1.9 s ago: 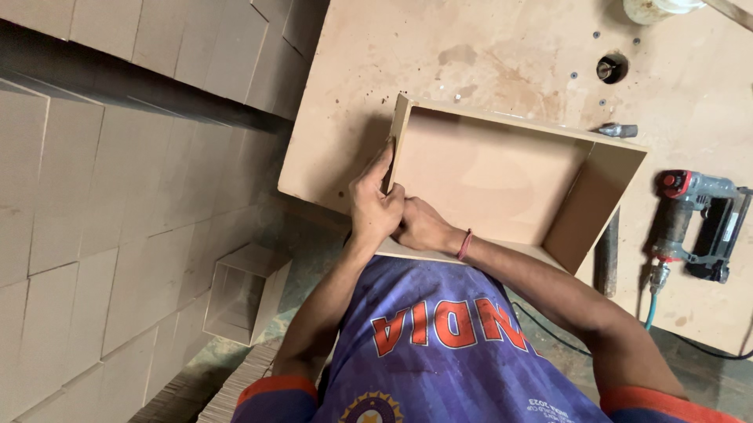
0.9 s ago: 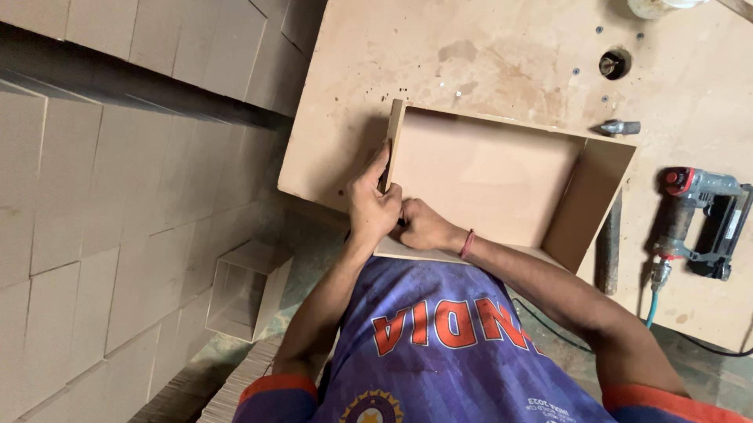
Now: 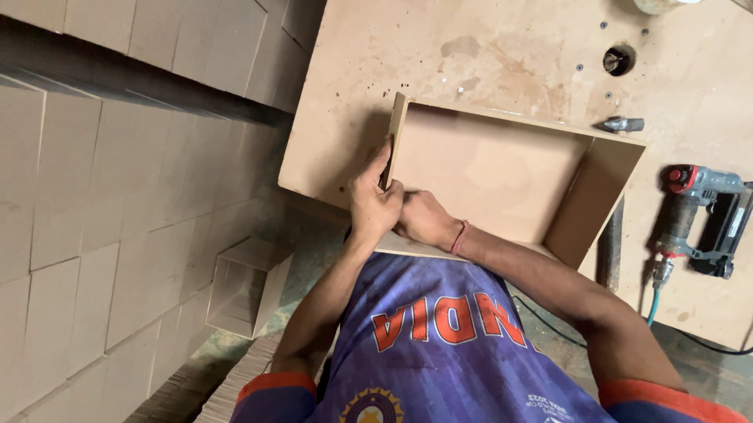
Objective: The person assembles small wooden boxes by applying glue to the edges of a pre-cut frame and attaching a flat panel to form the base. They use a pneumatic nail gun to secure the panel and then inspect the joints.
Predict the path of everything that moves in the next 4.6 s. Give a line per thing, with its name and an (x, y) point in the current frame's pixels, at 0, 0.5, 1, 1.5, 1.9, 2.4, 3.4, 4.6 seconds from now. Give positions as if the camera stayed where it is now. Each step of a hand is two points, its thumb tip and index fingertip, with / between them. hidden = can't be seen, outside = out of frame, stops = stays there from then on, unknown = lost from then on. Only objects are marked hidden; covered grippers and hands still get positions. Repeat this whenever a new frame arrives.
right hand: (397, 224)/(397, 217) (408, 230)/(406, 222) (394, 232)/(387, 227) (394, 225)/(387, 221) (399, 223)/(397, 215) (398, 224)/(402, 219) (406, 225)/(410, 222) (435, 228)/(433, 216)

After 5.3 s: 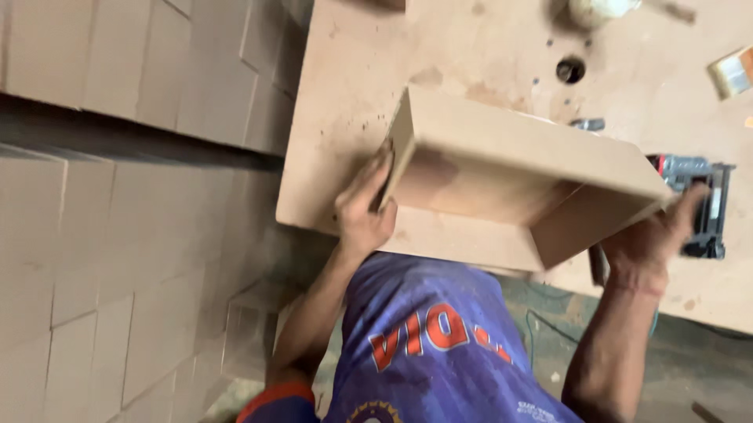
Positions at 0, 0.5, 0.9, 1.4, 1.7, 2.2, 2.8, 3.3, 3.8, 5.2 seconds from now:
open wooden box frame: (518, 182) (468, 193) (467, 203) (426, 159) (435, 175) (435, 172) (440, 161) (444, 155) (453, 152) (445, 147)
wooden glue stick: (668, 8) (668, 8) (668, 8) outside outside (677, 32) (545, 260) (519, 263) (425, 250) (509, 276)
left hand: (386, 192)/(384, 153) (369, 190)/(371, 169) (346, 193)/(350, 177) (352, 164)/(354, 164) (356, 167)/(355, 167) (357, 151)/(363, 127) (340, 138)/(354, 128) (337, 149)/(344, 138) (342, 151)/(345, 138) (377, 193)/(379, 175)
right hand: (706, 192)/(628, 161) (601, 181)/(568, 167) (638, 123)/(589, 150) outside outside (656, 66)/(649, 78) (536, 270)/(546, 261) (516, 274)/(527, 262) (434, 268)/(441, 243) (507, 274)/(521, 265)

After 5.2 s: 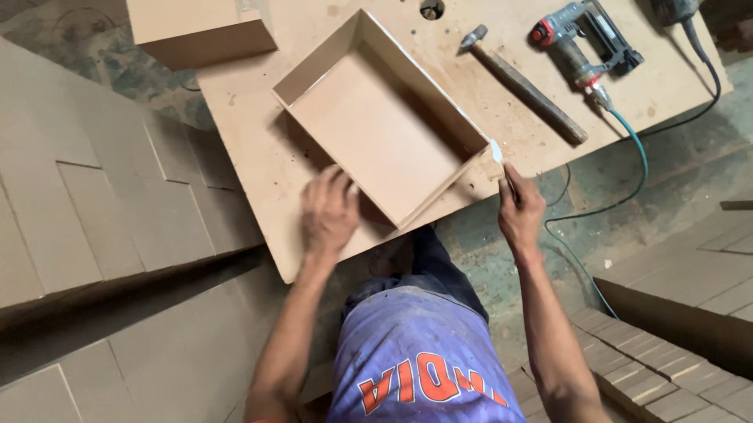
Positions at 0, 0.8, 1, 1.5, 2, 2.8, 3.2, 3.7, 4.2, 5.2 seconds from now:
open wooden box frame: (381, 120) (379, 119) (381, 120) (354, 150) (358, 149) (355, 147) (368, 129) (390, 107) stops
wooden glue stick: (505, 173) (423, 241) (445, 220) (498, 146) (438, 177) (401, 252) (402, 269) (443, 219) (420, 224) (344, 224)
left hand: (354, 189)/(345, 173) (342, 187)/(340, 139) (341, 177)/(347, 136) (412, 191)/(397, 163) (271, 236)/(250, 231) (342, 246)/(276, 218) (367, 231)/(301, 210) (332, 232)/(312, 211) (311, 231)/(293, 217) (304, 231)/(291, 219)
right hand: (502, 180)/(508, 164) (447, 259)/(428, 232) (463, 243)/(448, 216) (494, 157)/(500, 139) (454, 194)/(440, 173) (431, 266)/(404, 244) (429, 284)/(406, 261) (444, 230)/(450, 211) (422, 234)/(428, 212) (358, 236)/(352, 212)

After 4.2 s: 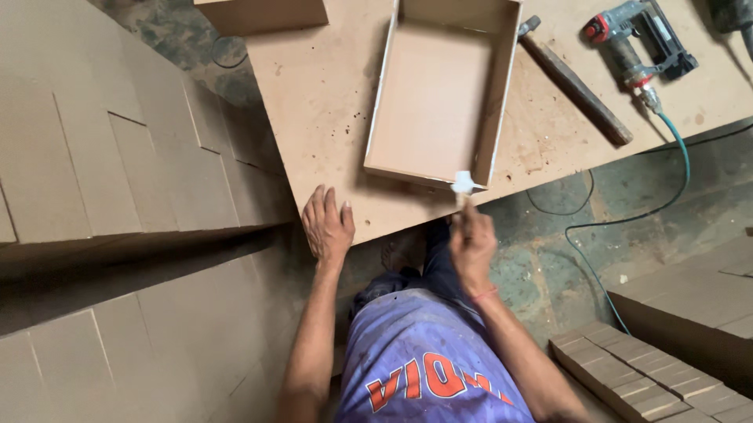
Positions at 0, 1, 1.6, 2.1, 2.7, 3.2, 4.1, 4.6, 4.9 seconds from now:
open wooden box frame: (440, 89) (440, 89) (440, 89) (440, 89) (437, 107) (448, 130) (442, 136) (479, 127) (479, 127)
wooden glue stick: (465, 203) (389, 196) (459, 205) (543, 28) outside stops
flat wooden panel: hidden hidden hidden hidden outside outside outside outside (447, 21)
left hand: (347, 206)/(330, 189) (340, 204)/(328, 191) (343, 206)/(331, 192) (369, 206)/(363, 203) (487, 210)/(427, 199) (396, 202)/(364, 182) (369, 207)/(344, 181) (386, 89)/(333, 68) (371, 125)/(328, 103)
right hand: (461, 216)/(470, 194) (397, 212)/(395, 187) (461, 233)/(462, 204) (547, 58)/(549, 42) outside (528, 48)/(530, 52) outside (511, 29)/(496, 1) (570, 98)/(600, 33)

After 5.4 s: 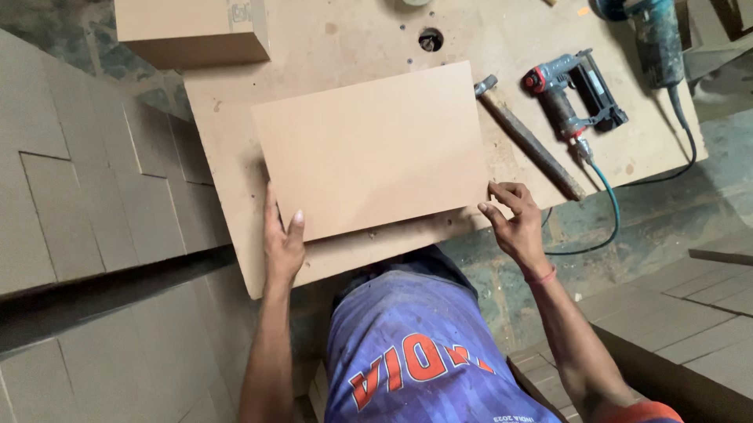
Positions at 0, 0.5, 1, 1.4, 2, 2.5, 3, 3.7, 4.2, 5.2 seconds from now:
flat wooden panel: (376, 150) (384, 154) (381, 153) (381, 153) (382, 152) (377, 156) (376, 156) (366, 154) (365, 153) (353, 158)
pneumatic nail gun: (574, 94) (574, 94) (574, 94) (574, 94) (574, 94) (573, 91) (544, 233) (508, 224) (506, 226) (457, 235)
left hand: (300, 210)/(272, 182) (313, 209)/(282, 182) (314, 239)/(296, 217) (313, 240)/(294, 221) (310, 242)/(292, 225) (308, 241)/(291, 222) (311, 242)/(296, 222) stops
right hand: (481, 206)/(488, 183) (481, 203)/(488, 184) (483, 202)/(488, 190) (486, 203)/(488, 190) (489, 206)/(490, 190) (545, 110)/(584, 73) (536, 240)/(548, 251) (498, 236)/(514, 249) (495, 238)/(513, 252) (446, 249)/(466, 258)

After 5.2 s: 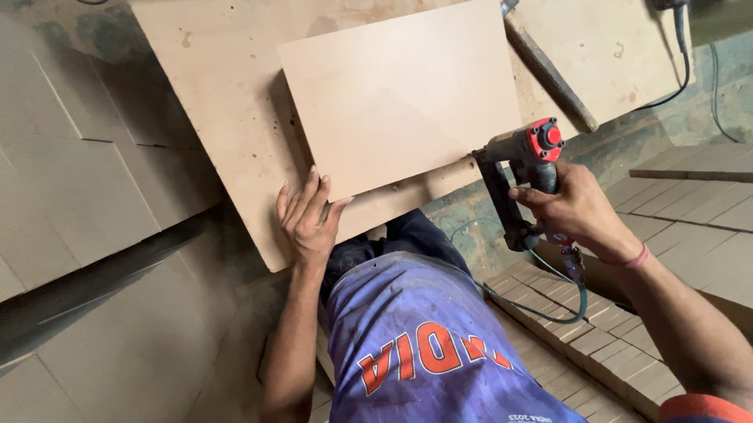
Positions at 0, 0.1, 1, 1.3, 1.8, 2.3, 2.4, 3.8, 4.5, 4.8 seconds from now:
pneumatic nail gun: (524, 176) (511, 181) (464, 198) (431, 209) (419, 213) (370, 225) (363, 228) (358, 231) (591, 137) (672, 74)
left hand: (349, 200)/(327, 177) (348, 199)/(325, 178) (343, 199)/(325, 178) (329, 200)/(325, 180) (334, 200)/(325, 180) (308, 224)/(324, 183) (309, 225)/(324, 183) (308, 225)/(325, 181) (356, 205)/(332, 183) (533, 108)/(511, 64)
right hand: (513, 192)/(534, 200) (504, 197)/(525, 204) (466, 210)/(489, 221) (439, 222)/(459, 226) (429, 223)/(447, 225) (393, 235)/(413, 232) (387, 236)/(407, 231) (386, 233)/(407, 233) (574, 145)/(589, 154) (639, 101)/(653, 96)

